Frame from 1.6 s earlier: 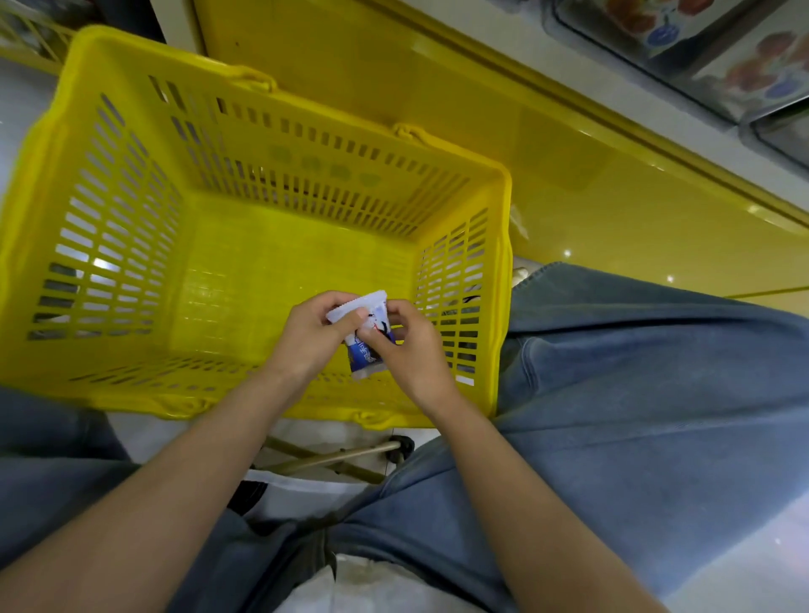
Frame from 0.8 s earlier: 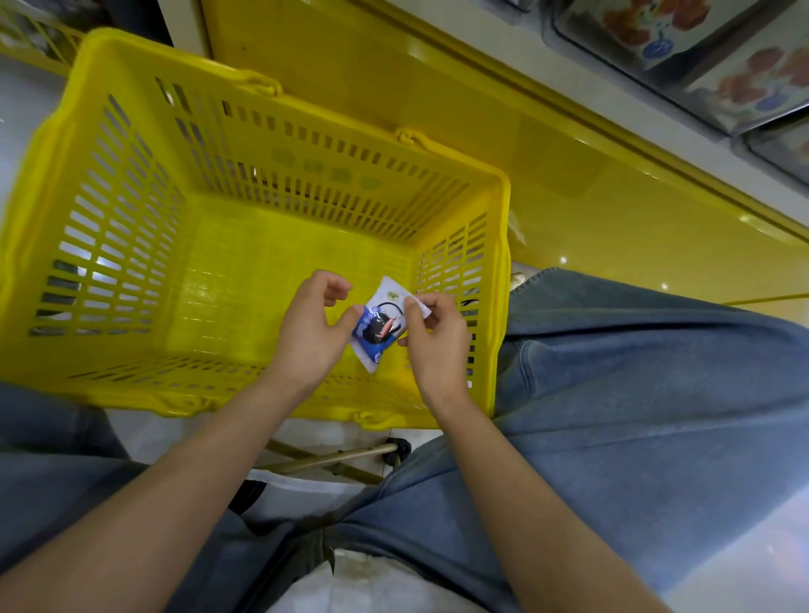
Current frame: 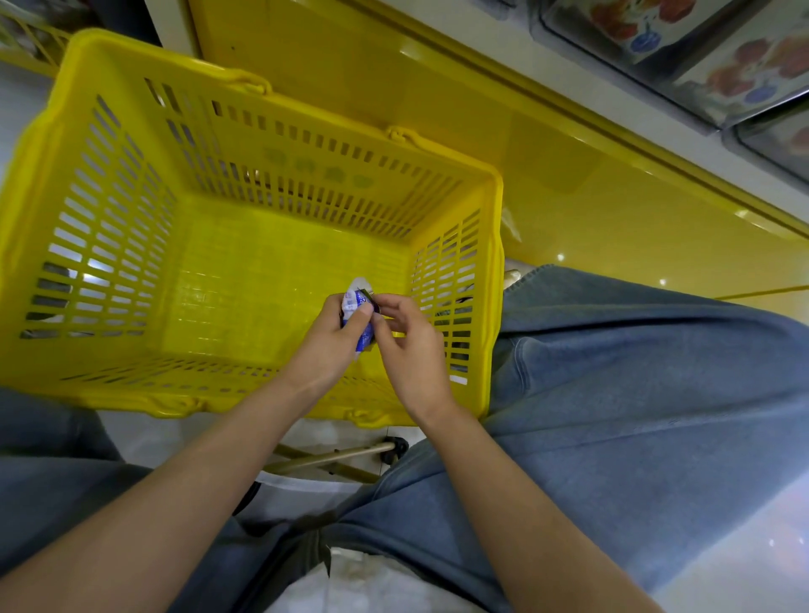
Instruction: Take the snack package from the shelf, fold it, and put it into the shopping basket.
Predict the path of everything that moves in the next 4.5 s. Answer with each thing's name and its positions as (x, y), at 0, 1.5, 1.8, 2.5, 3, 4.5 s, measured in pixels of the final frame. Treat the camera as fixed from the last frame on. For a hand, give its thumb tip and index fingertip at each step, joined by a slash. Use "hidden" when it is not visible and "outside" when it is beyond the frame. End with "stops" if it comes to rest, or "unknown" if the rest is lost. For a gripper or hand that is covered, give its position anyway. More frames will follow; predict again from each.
blue and white cookie packet: (359, 315) (365, 330) (367, 308) (349, 291) (374, 279) outside
left hand: (363, 298)/(365, 293) (374, 322)/(350, 276) (368, 305)/(356, 266) (328, 269)/(338, 263) (346, 281)/(355, 246) outside
right hand: (373, 311)/(372, 296) (374, 312)/(369, 302) (367, 317)/(385, 298) (354, 325)/(349, 311) (394, 278)/(393, 264) outside

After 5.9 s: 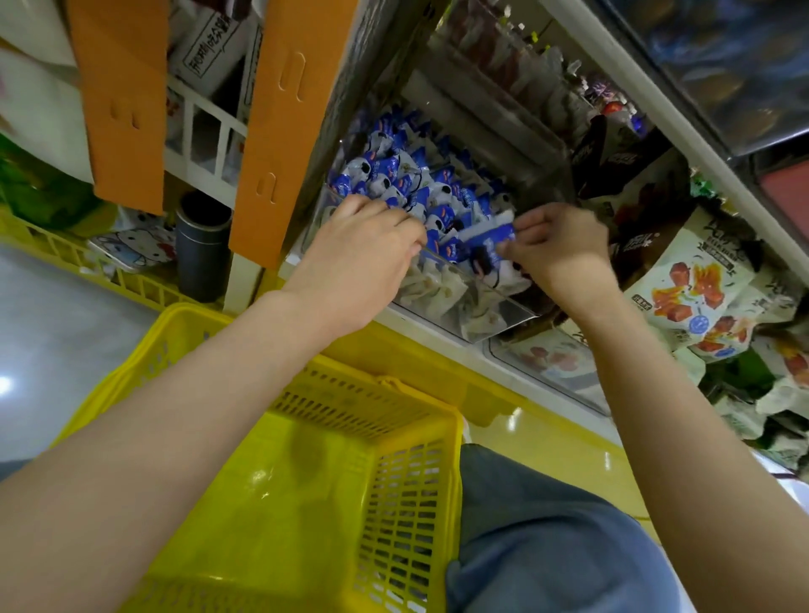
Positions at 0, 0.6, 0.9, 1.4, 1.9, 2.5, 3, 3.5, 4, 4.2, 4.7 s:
blue and white cookie packet: (488, 245) (385, 477) (345, 544) (333, 561) (366, 507) (340, 561) (347, 548) (347, 561) (342, 536) (340, 540) (333, 550)
left hand: (420, 231)/(427, 230) (343, 447)/(358, 445) (337, 522)/(341, 533) (335, 520)/(329, 542) (343, 513)/(336, 502) (342, 521)/(344, 529) (339, 525)/(337, 509) (341, 542)/(346, 534) (345, 527)/(339, 517) (345, 531)/(335, 515) (349, 531)/(332, 499)
right hand: (495, 239)/(508, 222) (398, 474)/(414, 450) (358, 526)/(360, 515) (344, 532)/(343, 540) (389, 514)/(390, 516) (351, 529)/(349, 529) (370, 522)/(368, 532) (361, 529)/(350, 523) (344, 538)/(359, 515) (353, 536)/(355, 518) (352, 541)/(345, 518)

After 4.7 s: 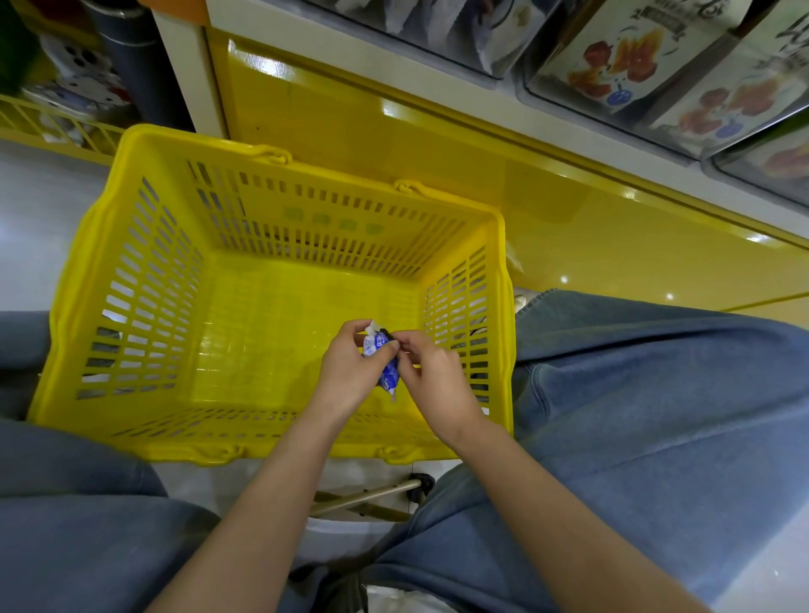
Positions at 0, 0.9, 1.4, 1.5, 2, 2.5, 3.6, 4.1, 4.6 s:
blue and white cookie packet: (383, 356) (382, 327) (419, 314) (420, 300) (452, 194) (488, 93) (455, 122) (427, 141) (485, 216)
blue and white cookie packet: (508, 28) (508, 28) (508, 28) (508, 28) (508, 28) (508, 28) outside (535, 120) (484, 273)
left hand: (394, 337)/(373, 316) (363, 302)/(373, 304) (410, 304)/(418, 314) (403, 295)/(412, 300) (443, 176)/(456, 167) (468, 67)/(469, 55) (432, 91)/(433, 89) (400, 123)/(430, 116) (473, 183)/(497, 190)
right hand: (399, 346)/(389, 329) (391, 335)/(394, 320) (456, 290)/(438, 312) (439, 294)/(424, 296) (459, 194)/(451, 172) outside outside (542, 91)/(548, 50) (501, 193)/(483, 206)

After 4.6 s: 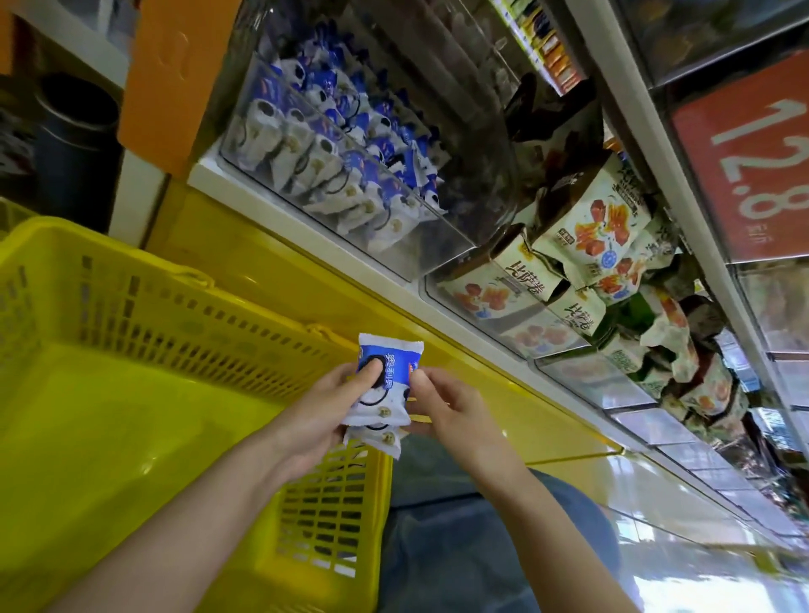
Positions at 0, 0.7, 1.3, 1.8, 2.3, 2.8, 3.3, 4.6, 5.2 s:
blue and white cookie packet: (384, 378) (472, 169) (421, 229) (419, 238) stops
blue and white cookie packet: (377, 430) (370, 326) (366, 325) (328, 407) (240, 505) (206, 534) (235, 488) (237, 462) (276, 368)
left hand: (384, 361)/(399, 365) (375, 312)/(378, 295) (369, 311)/(370, 296) (334, 404)/(336, 384) (252, 500)/(253, 485) (219, 489)/(217, 510) (230, 484)/(220, 473) (255, 426)/(259, 438) (278, 386)/(267, 353)
right hand: (404, 374)/(388, 379) (482, 173)/(492, 144) (417, 195)/(415, 218) (380, 387)/(379, 370) (251, 494)/(252, 493) (229, 499)/(231, 507) (262, 499)/(266, 494) (249, 445)/(264, 437) (303, 335)/(310, 347)

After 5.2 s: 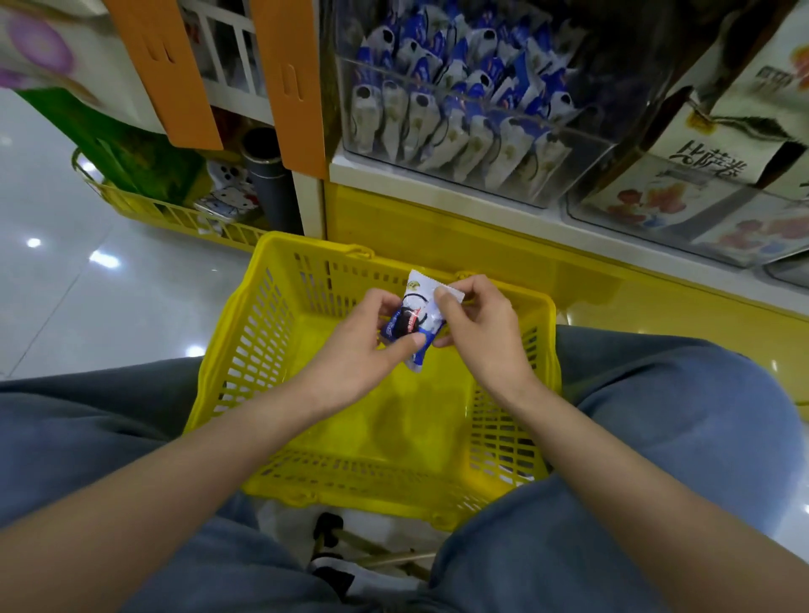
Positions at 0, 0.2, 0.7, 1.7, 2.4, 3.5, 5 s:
blue and white cookie packet: (421, 317) (402, 299) (395, 295) (404, 295) (419, 280) (580, 124) hidden
left hand: (422, 332)/(409, 306) (412, 299)/(410, 298) (397, 290)/(403, 290) (413, 279)/(383, 242) (406, 260)/(405, 255) (490, 120)/(496, 65) (412, 117)/(422, 60)
right hand: (435, 286)/(442, 297) (412, 288)/(406, 274) (401, 286)/(393, 261) (422, 282)/(405, 271) (433, 278)/(428, 279) (588, 132)/(599, 79) (388, 29)/(375, 12)

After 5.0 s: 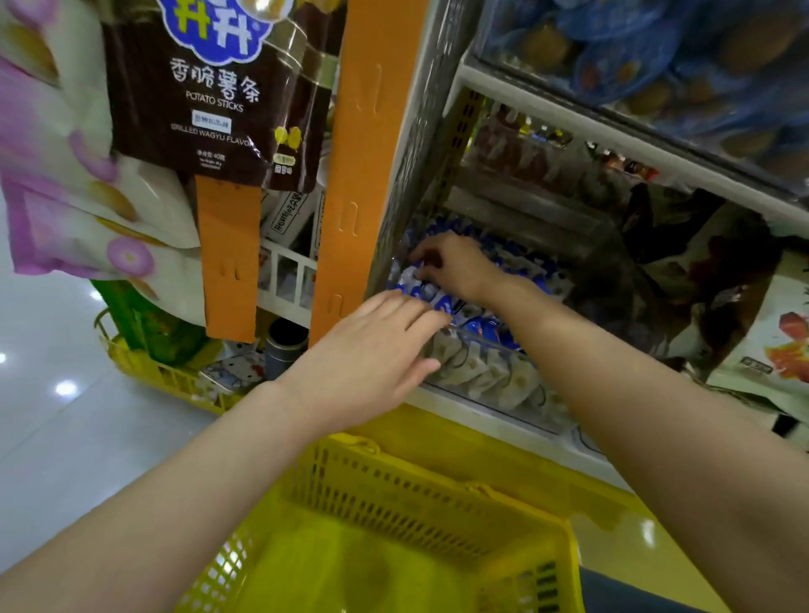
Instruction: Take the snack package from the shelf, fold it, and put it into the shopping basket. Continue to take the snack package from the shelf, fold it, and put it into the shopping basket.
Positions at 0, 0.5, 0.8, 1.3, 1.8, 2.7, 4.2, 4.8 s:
blue and white cookie packet: hidden (448, 245) (462, 398) (434, 487) (445, 515) (462, 537) outside outside
yellow shopping basket: (367, 569) (367, 569) (367, 569) (367, 569) (367, 569) (367, 569) outside outside
left hand: (445, 356)/(455, 309) (452, 352)/(468, 320) (426, 376)/(466, 401) (445, 497)/(442, 460) (439, 463)/(431, 480) (465, 514)/(465, 514) (406, 578)/(400, 555) (449, 360)/(461, 307)
right hand: (419, 268)/(409, 255) (475, 224)/(471, 219) (493, 399)/(486, 385) (455, 465)/(443, 454) (455, 460)/(456, 481) (490, 500)/(487, 508) (577, 592)/(577, 560) (540, 347)/(523, 326)

